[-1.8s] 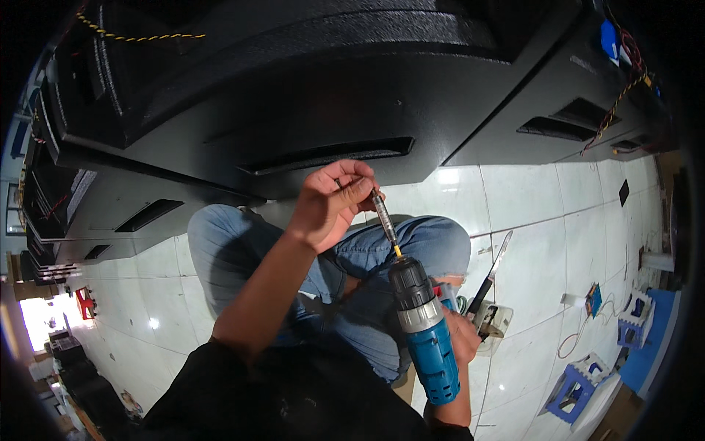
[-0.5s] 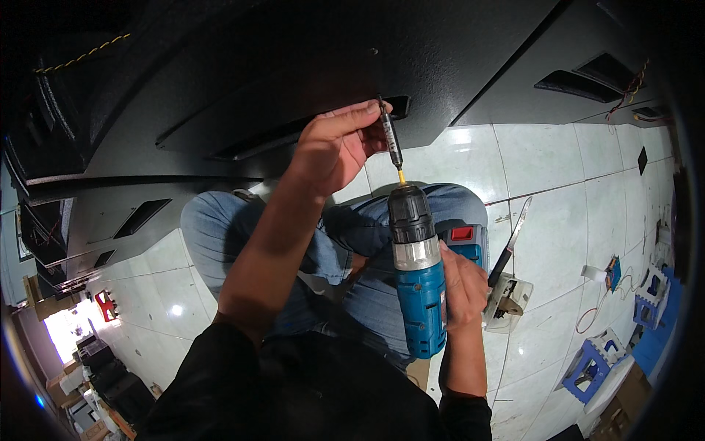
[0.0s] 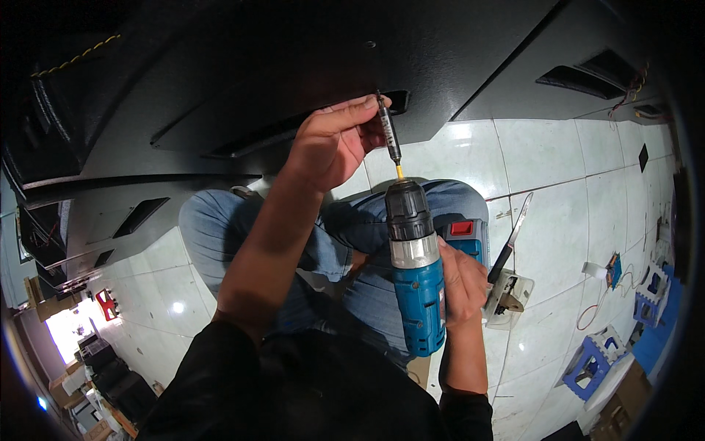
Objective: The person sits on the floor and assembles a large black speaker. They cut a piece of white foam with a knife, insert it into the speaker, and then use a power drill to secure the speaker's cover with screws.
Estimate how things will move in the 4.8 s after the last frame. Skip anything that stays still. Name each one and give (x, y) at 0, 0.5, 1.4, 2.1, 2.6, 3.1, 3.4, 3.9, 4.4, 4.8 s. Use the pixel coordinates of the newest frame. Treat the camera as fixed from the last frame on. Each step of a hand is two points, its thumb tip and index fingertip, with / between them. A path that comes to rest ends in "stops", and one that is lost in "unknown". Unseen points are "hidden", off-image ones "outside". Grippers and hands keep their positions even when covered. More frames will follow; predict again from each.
teal cordless drill: (416, 260) (424, 262) (437, 243) (362, 321) (350, 319) (354, 339) (379, 351) (383, 353) (359, 342) (299, 310)
small black screw: hidden hidden hidden hidden hidden hidden (264, 162) (257, 134) (240, 121) (221, 119)
left hand: (364, 99)/(386, 101) (350, 193)/(352, 192) (362, 229)/(367, 224) (260, 186)/(273, 184) (232, 194)/(242, 193) (228, 189)/(251, 193) (196, 108)/(242, 119) (193, 103)/(241, 104) (248, 75)/(296, 87) (244, 77)/(298, 88)
right hand: (425, 269)/(443, 236) (431, 265)/(442, 239) (437, 250)/(450, 220) (360, 322)/(367, 297) (338, 324)/(348, 324) (337, 343)/(331, 339) (342, 352)/(347, 339) (337, 351)/(347, 336) (335, 333)/(338, 319) (292, 308)/(301, 293)

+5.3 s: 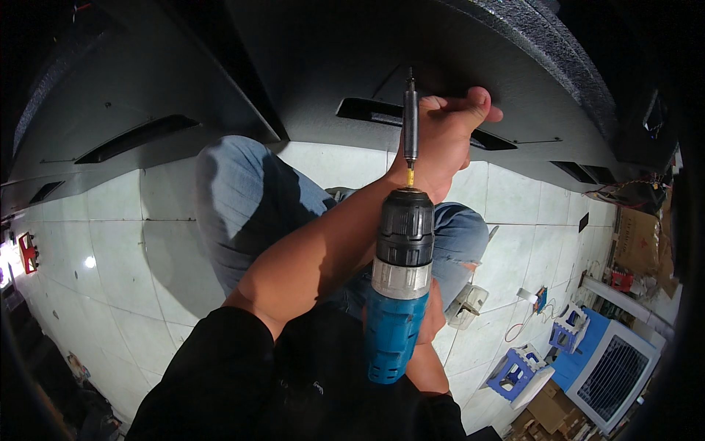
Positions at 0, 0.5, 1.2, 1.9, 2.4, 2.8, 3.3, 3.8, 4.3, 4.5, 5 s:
teal cordless drill: (401, 284) (393, 288) (399, 275) (397, 265) (371, 316) (387, 318) (387, 316) (374, 275) (367, 253) stops
left hand: (487, 90)/(488, 118) (488, 95)/(492, 120) (480, 109)/(476, 130) (347, 219)/(356, 215) (310, 210)/(322, 212) (328, 174)/(333, 169) (327, 169)/(333, 177) (366, 120)/(376, 140) (374, 102)/(387, 110) (380, 103)/(391, 110) (360, 105)/(380, 115)
right hand: (383, 285)/(398, 272) (365, 301)/(382, 283) (367, 289)/(406, 252) (397, 277)/(431, 234) (380, 323)/(390, 297) (391, 320)/(405, 297) (393, 316)/(406, 294) (374, 289)/(400, 252) (364, 266)/(401, 229) (367, 264)/(405, 231) (364, 264)/(398, 228)

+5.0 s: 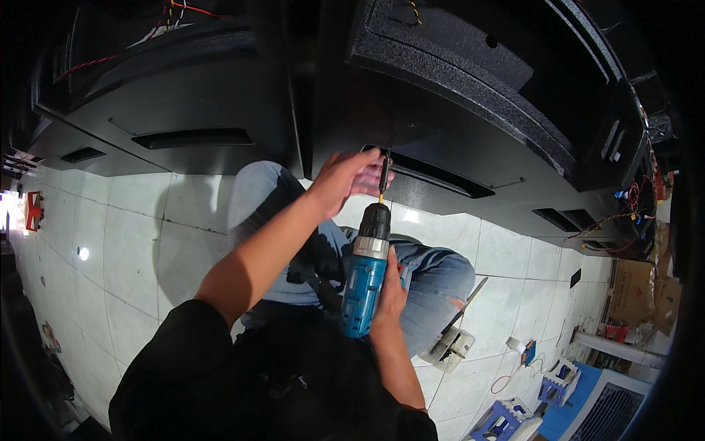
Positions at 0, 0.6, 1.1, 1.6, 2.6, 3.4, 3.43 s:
teal cordless drill: (367, 267) (376, 269) (378, 265) (366, 261) (431, 384) (438, 377) (442, 375)
left hand: (374, 151)/(388, 162) (376, 268)/(395, 256) (380, 257)/(396, 251) (362, 253)/(390, 247) (421, 174)/(468, 158) (444, 86)/(477, 41) (445, 86)/(478, 40)
right hand: (362, 277)/(393, 248) (363, 275)/(395, 253) (375, 267)/(401, 245) (371, 275)/(394, 240) (431, 384)/(447, 384) (433, 390)/(452, 384) (438, 389)/(456, 386)

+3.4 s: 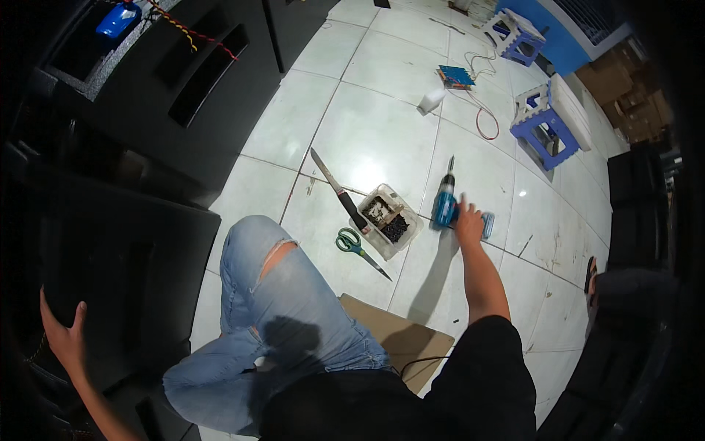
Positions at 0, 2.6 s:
teal cordless drill: (445, 206) (456, 151)
black-handled knife: (338, 190) (399, 147)
green-handled scissors: (359, 249) (419, 157)
left hand: (74, 303)/(42, 287) (82, 319)/(53, 304)
right hand: (461, 219)/(464, 195) (420, 172)/(423, 170)

